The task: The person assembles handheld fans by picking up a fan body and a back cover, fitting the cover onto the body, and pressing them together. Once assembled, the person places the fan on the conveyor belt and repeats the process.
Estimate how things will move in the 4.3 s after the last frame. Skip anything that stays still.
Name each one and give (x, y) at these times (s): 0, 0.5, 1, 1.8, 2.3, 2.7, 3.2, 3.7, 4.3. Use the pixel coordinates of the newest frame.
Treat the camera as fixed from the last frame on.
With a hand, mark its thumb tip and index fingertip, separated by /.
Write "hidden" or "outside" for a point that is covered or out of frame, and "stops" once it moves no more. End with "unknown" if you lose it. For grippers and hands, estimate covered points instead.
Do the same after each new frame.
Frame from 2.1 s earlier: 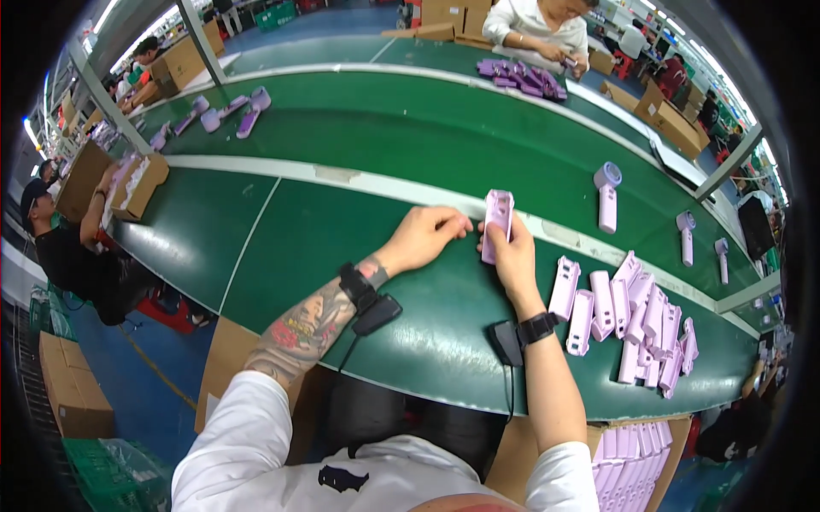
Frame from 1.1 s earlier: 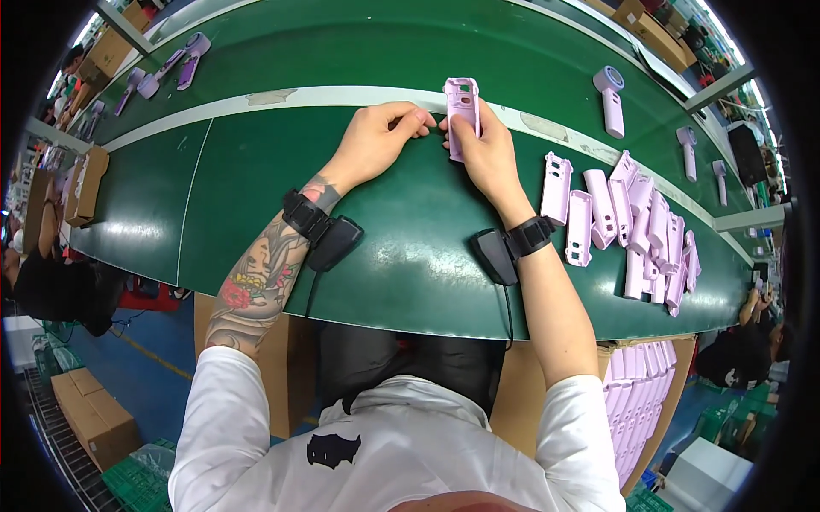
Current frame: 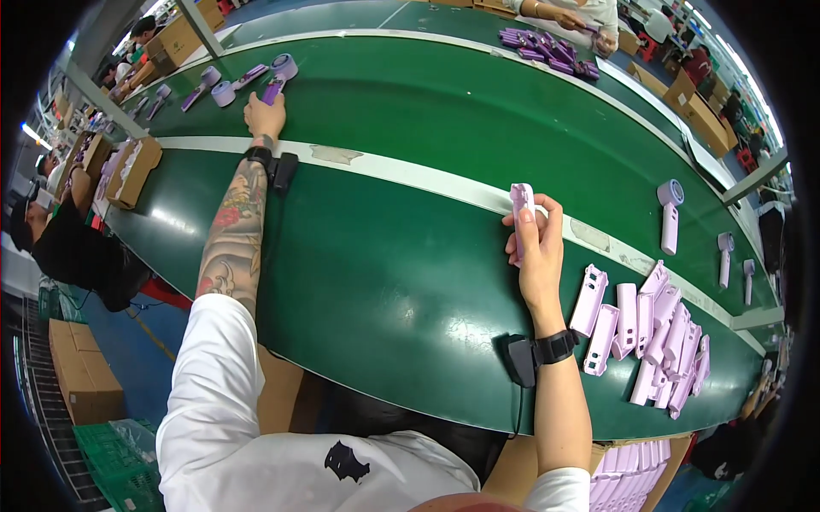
lilac handheld fan body: (277, 79) (346, 81) (480, 237) (503, 239) (520, 246) (515, 252) (541, 249) (528, 223) (541, 214)
lilac plastic back cover: (523, 221) (538, 226) (532, 237) (495, 260) (502, 257) (512, 266) (521, 258) (521, 240) (542, 233)
left hand: (281, 94)/(255, 94) (333, 93)/(343, 93) (440, 174)/(454, 182) (453, 193)/(472, 179) (472, 209)/(478, 185) (481, 239)/(473, 197) (493, 256)/(484, 182) (489, 261)/(495, 191) (449, 189)/(472, 188)
right hand: (525, 209)/(527, 200) (523, 211)/(525, 193) (502, 218)/(513, 189) (459, 237)/(481, 194) (452, 242)/(489, 184) (461, 242)/(477, 190) (501, 214)/(472, 204) (490, 213)/(487, 203) (550, 215)/(519, 199)

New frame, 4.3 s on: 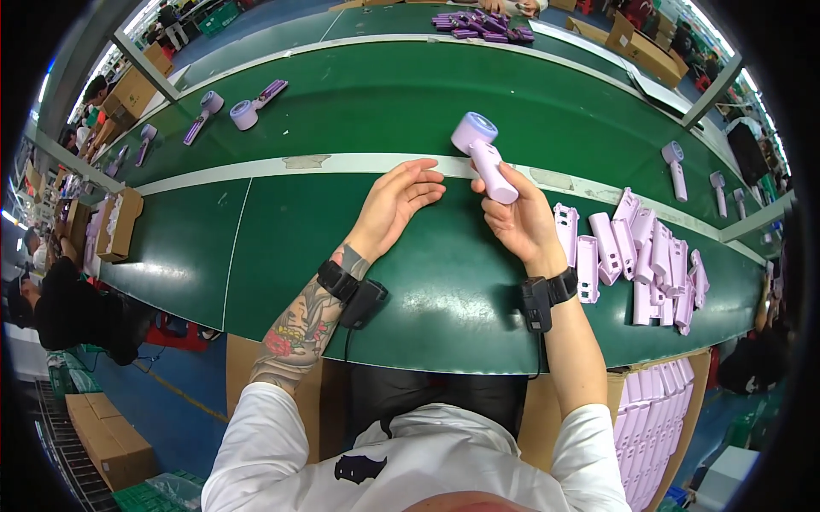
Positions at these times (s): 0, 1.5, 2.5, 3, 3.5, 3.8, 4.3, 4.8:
lilac handheld fan body: (484, 156) (640, 125) stops
lilac handheld fan body: (256, 105) (256, 105) (391, 159) (422, 163) (424, 168) (421, 167) (419, 159) (462, 159)
lilac plastic back cover: (493, 174) (640, 138) stops
lilac plastic back cover: (565, 233) (491, 181) (443, 180) (441, 189) (441, 190) (438, 188) (433, 181) (458, 188)
left hand: (415, 168)/(435, 164) (285, 128)/(257, 122) (342, 130)/(375, 124) (410, 160)/(419, 139) (455, 203)/(444, 162) (457, 200)/(445, 164) (443, 190)/(434, 153) (473, 226)/(448, 148)
right hand: (507, 168)/(478, 163) (478, 171)/(486, 145) (438, 193)/(445, 166) (430, 205)/(439, 175) (437, 204)/(443, 167) (439, 204)/(440, 163) (440, 197)/(435, 167) (474, 171)/(442, 180)

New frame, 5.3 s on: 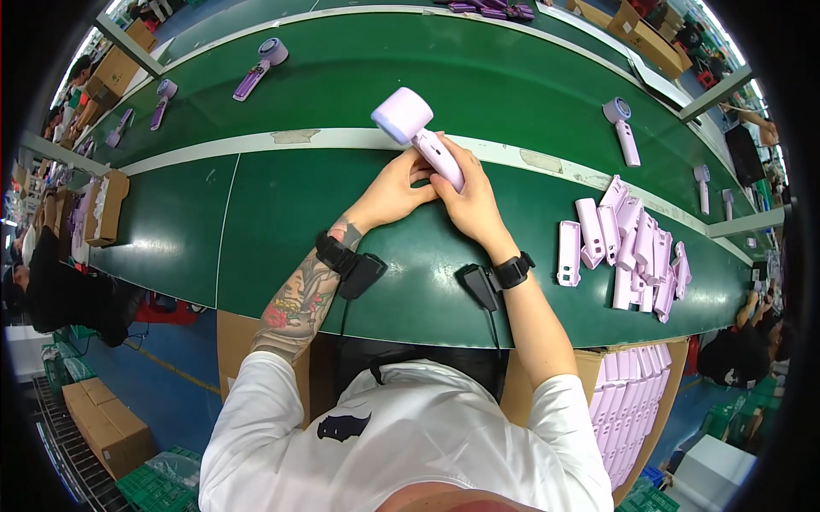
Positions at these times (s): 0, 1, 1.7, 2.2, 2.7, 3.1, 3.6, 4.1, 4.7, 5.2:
lilac handheld fan body: (422, 138) (601, 114) stops
lilac handheld fan body: (260, 69) (260, 69) (260, 69) (310, 58) (471, 152) (433, 151) (375, 144) (408, 147) (459, 131) (471, 70)
lilac plastic back cover: (438, 160) (608, 129) stops
lilac plastic back cover: (569, 253) (569, 253) (453, 158) (468, 152) (478, 158) (452, 163) (403, 168) (425, 169) (468, 152) (472, 85)
left hand: (443, 183)/(443, 140) (431, 162)/(441, 162) (331, 107)/(320, 90) (300, 80)/(285, 76) (390, 129)/(405, 128) (392, 136)/(410, 129) (410, 146)/(421, 131) (443, 180)/(431, 148) (421, 154)/(432, 166) (427, 169)/(429, 176)
right hand: (438, 169)/(446, 133) (576, 176)/(574, 156) (472, 167)/(472, 160) (471, 164)/(475, 157) (470, 168)/(459, 135) (441, 175)/(445, 145) (413, 181)/(425, 133) (426, 190)/(428, 138) (484, 148)/(458, 148) (581, 165)/(584, 148)

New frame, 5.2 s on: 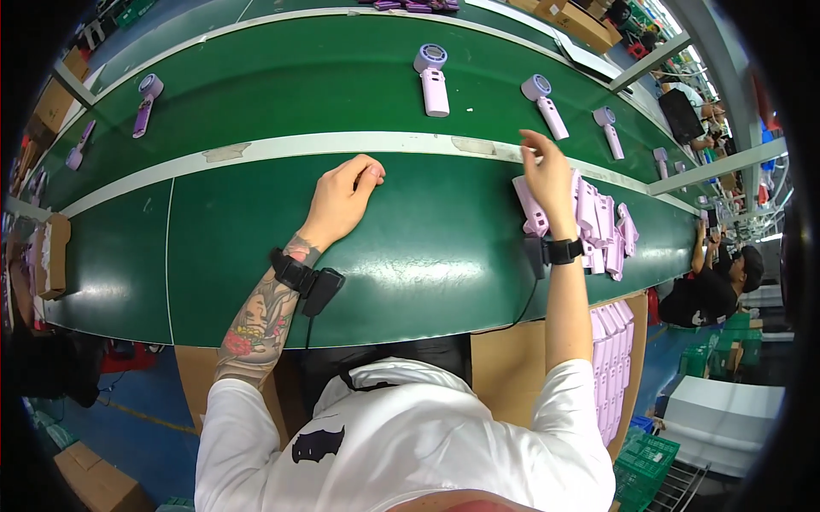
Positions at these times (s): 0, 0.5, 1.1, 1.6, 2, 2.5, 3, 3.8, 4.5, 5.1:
lilac handheld fan body: (146, 105) (146, 105) (146, 105) (146, 105) (159, 97) (209, 88) (263, 147) (297, 149) (326, 141) (392, 71)
lilac plastic back cover: (554, 166) (553, 163) (421, 144) (341, 161) (347, 144) (365, 147) (346, 154) (321, 175) (346, 162) (395, 84)
right hand: (523, 147)/(525, 131) (544, 163)/(554, 147) (452, 140)/(433, 121) (357, 180)/(352, 151) (368, 159)/(357, 139) (393, 151)/(370, 130) (360, 164)/(351, 138) (319, 194)/(329, 144) (357, 167)/(339, 155) (494, 150)/(506, 121)

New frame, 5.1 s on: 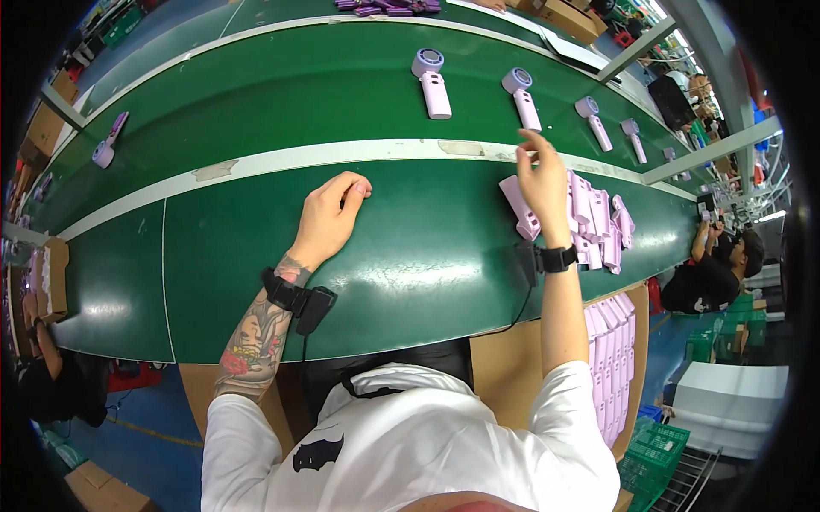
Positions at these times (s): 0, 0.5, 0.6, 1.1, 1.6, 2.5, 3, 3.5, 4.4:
lilac handheld fan body: (109, 141) (109, 141) (109, 141) (109, 141) (115, 133) (241, 174) (267, 182) (310, 162) (332, 154)
lilac plastic back cover: hidden (532, 144) (464, 153) (300, 217) (292, 175) (334, 180) (304, 191) (329, 184) (346, 178)
left hand: (363, 184)/(364, 187) (357, 180)/(361, 183) (353, 175)/(358, 177) (179, 143)/(172, 141) (128, 145)/(111, 156) (227, 147)/(259, 132) (258, 157)/(294, 139) (347, 193)/(334, 153) (357, 198)/(341, 156)
right hand: (515, 155)/(526, 127) (526, 147)/(531, 118) (480, 155)/(477, 119) (355, 211)/(341, 183) (354, 214)/(341, 183) (352, 182)/(350, 158) (330, 203)/(327, 174) (337, 200)/(340, 158) (362, 186)/(346, 166)

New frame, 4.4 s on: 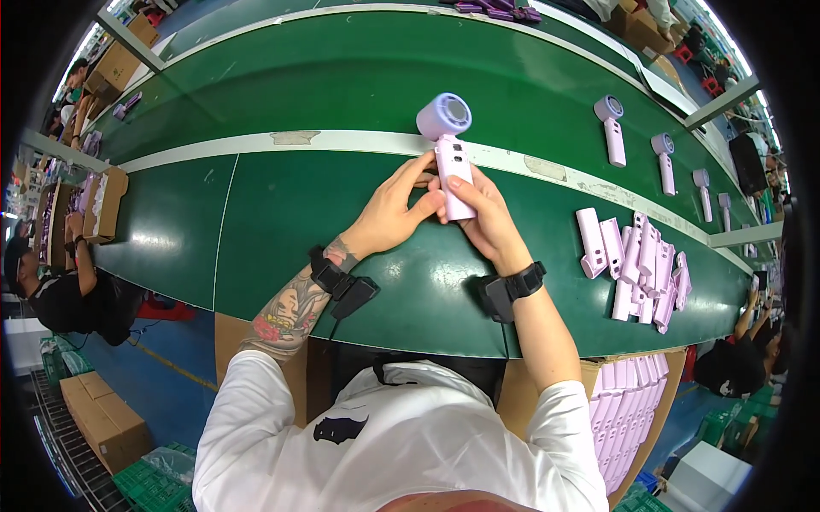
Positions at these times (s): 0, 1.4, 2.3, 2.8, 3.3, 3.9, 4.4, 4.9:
lilac handheld fan body: (450, 151) (479, 132) (588, 112) stops
lilac plastic back cover: (455, 178) (485, 150) (591, 128) stops
lilac plastic back cover: (592, 239) (592, 239) (591, 234) (608, 202) (472, 166) (451, 180) (438, 181) (440, 184)
left hand: (443, 196)/(435, 150) (419, 159)/(429, 164) (421, 162)/(429, 168) (422, 163)/(429, 168) (429, 169)/(435, 163) (421, 168)/(426, 157) (424, 172)/(431, 159) (426, 176)/(433, 162)
right hand: (451, 184)/(438, 161) (505, 153)/(479, 150) (595, 225)/(613, 205) (601, 198)/(610, 185) (492, 168)/(479, 144) (447, 194)/(441, 170) (450, 193)/(441, 165) (449, 202)/(439, 171)

